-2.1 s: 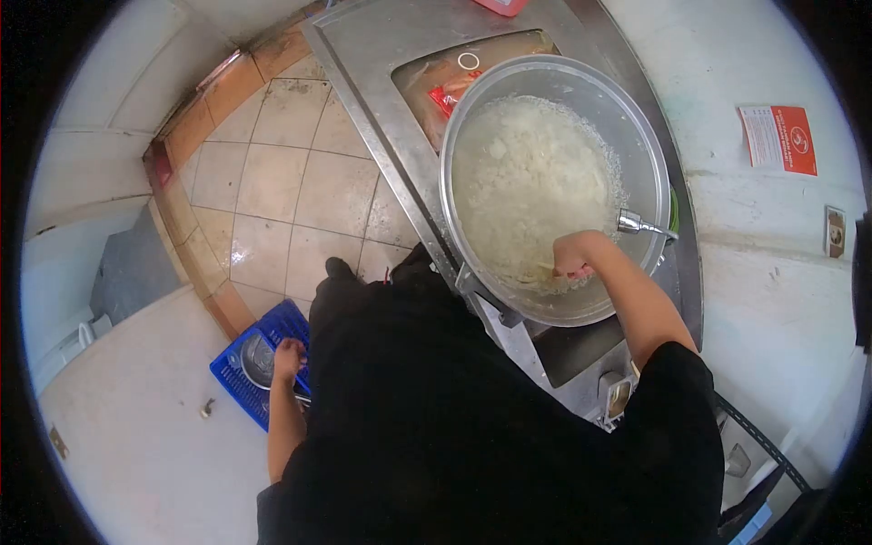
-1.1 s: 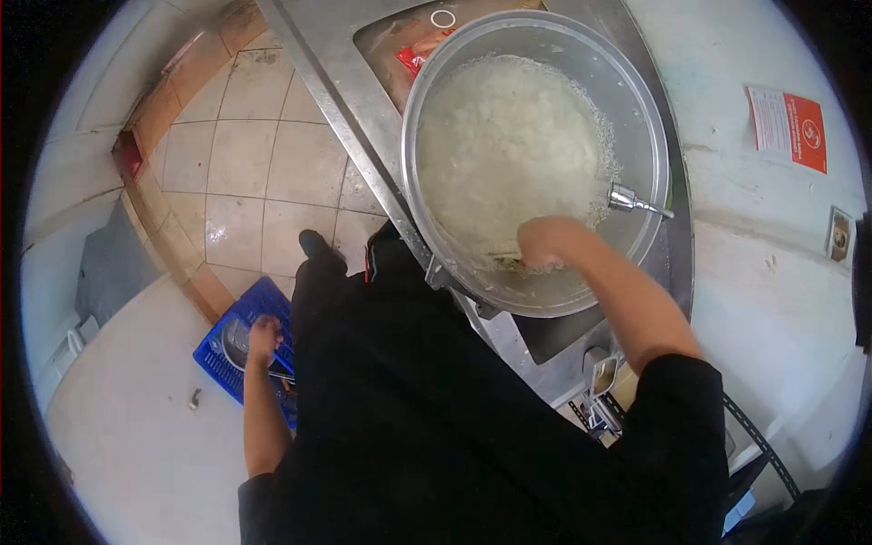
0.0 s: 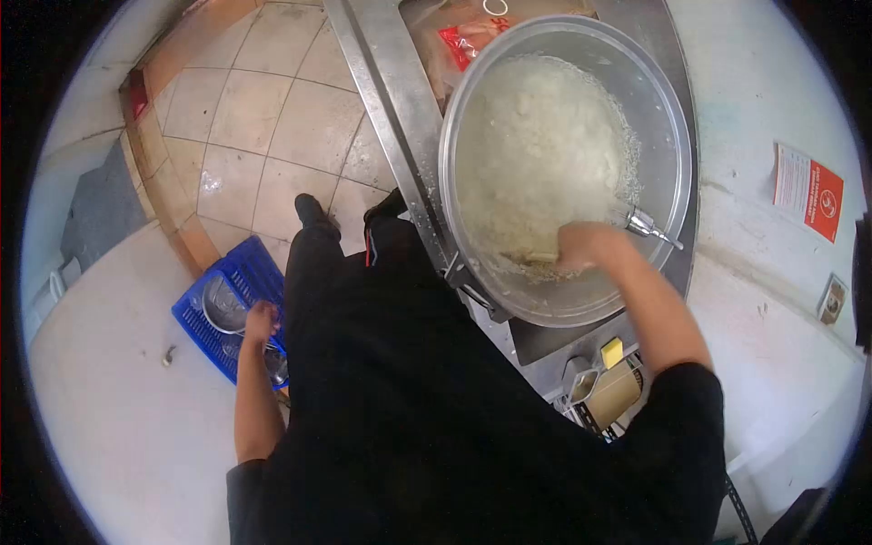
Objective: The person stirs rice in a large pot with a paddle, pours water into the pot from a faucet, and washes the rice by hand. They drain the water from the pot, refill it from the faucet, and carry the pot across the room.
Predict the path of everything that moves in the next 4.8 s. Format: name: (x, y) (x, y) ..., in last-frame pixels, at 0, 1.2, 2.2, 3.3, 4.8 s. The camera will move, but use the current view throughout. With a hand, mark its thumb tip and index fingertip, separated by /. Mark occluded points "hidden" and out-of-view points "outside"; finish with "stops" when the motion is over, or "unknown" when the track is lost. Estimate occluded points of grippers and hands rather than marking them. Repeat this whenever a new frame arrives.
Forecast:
white plastic rice paddle: (538, 258) (623, 263) outside outside (532, 389)
left hand: (266, 306)/(272, 303) (241, 208)/(242, 209) outside/(483, 19) outside (538, 395)/(545, 385)
right hand: (571, 258)/(578, 254) (643, 311)/(636, 304) (491, 28)/(529, 27) (359, 326)/(360, 319) (347, 428)/(344, 425)

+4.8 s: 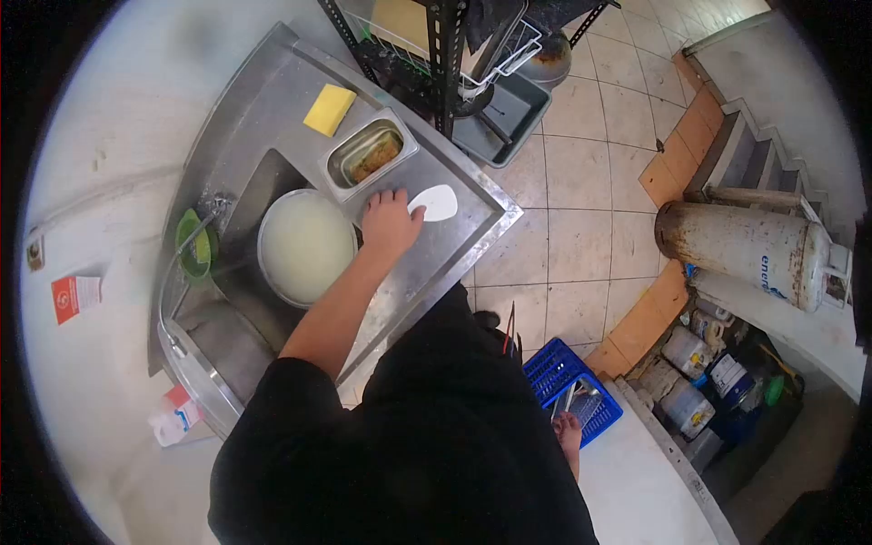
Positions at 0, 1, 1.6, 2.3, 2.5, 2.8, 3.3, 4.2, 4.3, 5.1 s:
white plastic rice paddle: (429, 204) (412, 210) stops
large metal pot of rice: (218, 357) (218, 357) (218, 357) (218, 357) (218, 357) (218, 357) (218, 378) (237, 367) (241, 365) (247, 349)
left hand: (420, 209)/(404, 202) (404, 395)/(407, 386) (408, 483)/(408, 480) (349, 481)/(353, 479) (356, 466)/(356, 463) (314, 484)/(315, 482) (161, 359)/(166, 353) (160, 347)/(164, 351) (163, 356)/(168, 360) (192, 416)/(195, 414)
right hand: (562, 410)/(561, 409) (563, 396)/(564, 396) (469, 361)/(470, 353) (212, 446)/(207, 438) (190, 441)/(189, 437) (289, 405)/(291, 395) (282, 433)/(281, 435) (285, 408)/(283, 413) (286, 394)/(285, 399) (231, 300)/(237, 306)

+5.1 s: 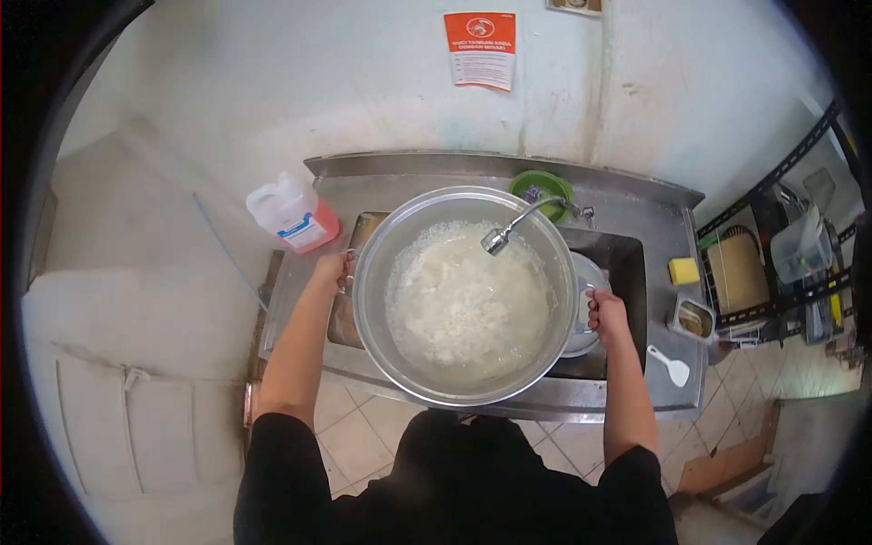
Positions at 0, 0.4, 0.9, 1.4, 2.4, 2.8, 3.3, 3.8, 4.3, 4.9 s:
large metal pot of rice: (465, 296) (464, 295) (467, 290) (458, 289) (477, 291) (499, 301) (506, 300) (510, 308) stops
left hand: (345, 248)/(353, 253) (355, 230)/(362, 235) (392, 192)/(397, 198) (399, 194)/(399, 200) (372, 217)/(374, 224) (363, 282)/(371, 289) (375, 340)/(380, 345) (378, 354)/(383, 356) (368, 333)/(375, 337) (373, 334)/(377, 340)
right hand: (596, 286)/(589, 292) (595, 310)/(590, 316) (575, 360)/(567, 363) (551, 369)/(543, 366) (603, 309)/(596, 311) (618, 250)/(613, 254) (595, 212)/(593, 219) (605, 213)/(600, 226) (620, 230)/(611, 239) (649, 269)/(645, 264)

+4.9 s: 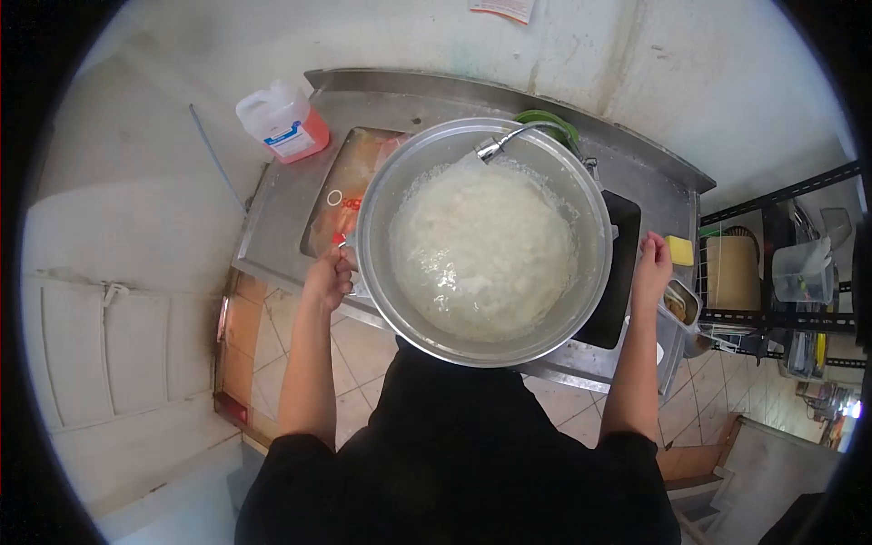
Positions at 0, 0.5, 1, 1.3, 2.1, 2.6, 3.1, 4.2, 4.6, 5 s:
large metal pot of rice: (484, 243) (478, 241) (451, 230) (440, 224) (421, 218) (422, 219) (433, 218) stops
right hand: (645, 234)/(641, 228) (467, 236)/(471, 205) (454, 233)/(462, 207) (452, 240)/(457, 215) (468, 253)/(491, 226) (428, 275)/(431, 271) (449, 222)/(469, 205) (420, 232)/(421, 227) (461, 192)/(470, 184) (433, 267)/(439, 240)

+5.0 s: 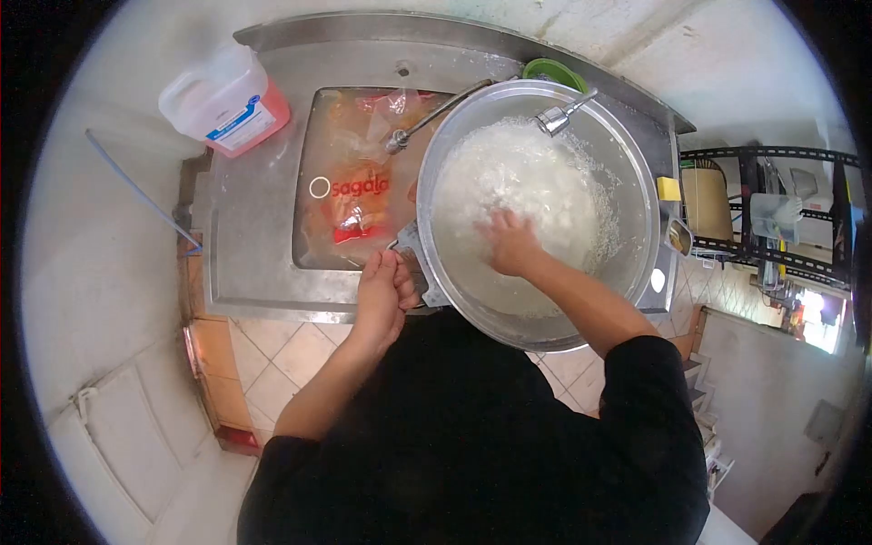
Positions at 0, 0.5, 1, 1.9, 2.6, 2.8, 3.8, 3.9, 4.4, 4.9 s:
right hand: (489, 251)/(485, 218) (541, 191)/(544, 207) (632, 159)/(602, 164) (486, 207)/(511, 179) (494, 222)/(498, 210) (513, 186)/(538, 164) (510, 268)/(505, 247) (504, 273)/(501, 258) (530, 206)/(533, 212) (566, 160)/(540, 161)

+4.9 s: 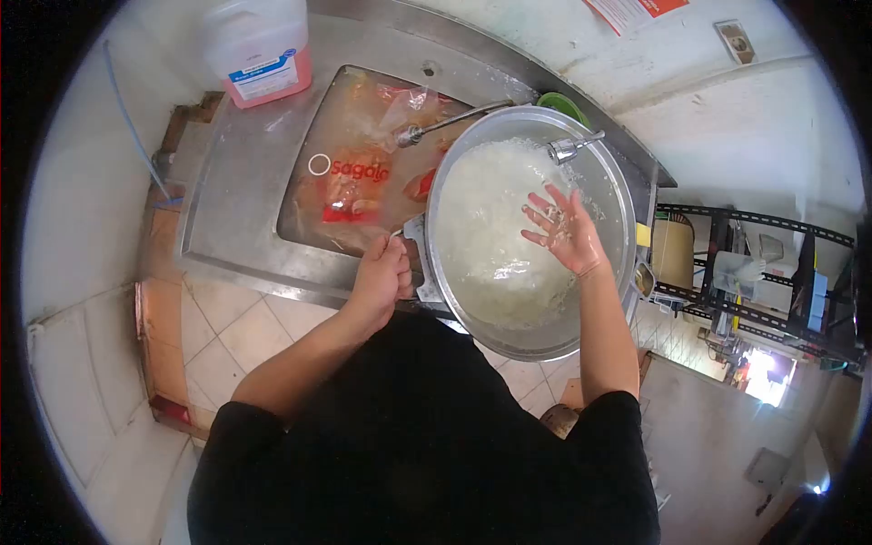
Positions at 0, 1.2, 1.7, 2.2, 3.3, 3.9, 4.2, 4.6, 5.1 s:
large metal pot of rice: (530, 233) (532, 226) (535, 227) (537, 232) (544, 241) (545, 234) (540, 232) (523, 224) (521, 217)
left hand: (398, 233)/(403, 247) (396, 231)/(402, 243) (392, 230)/(398, 244) (401, 239)/(405, 255) (409, 245)/(414, 259) (407, 244)/(412, 261) (397, 240)/(401, 256) (375, 233)/(380, 247) (382, 245)/(387, 261)
right hand: (572, 188)/(545, 184) (513, 202)/(542, 184) (454, 249)/(453, 215) (471, 254)/(467, 238) (497, 202)/(504, 206) (497, 208)/(516, 184) (451, 231)/(456, 196) (471, 259)/(461, 239) (478, 246)/(481, 242)

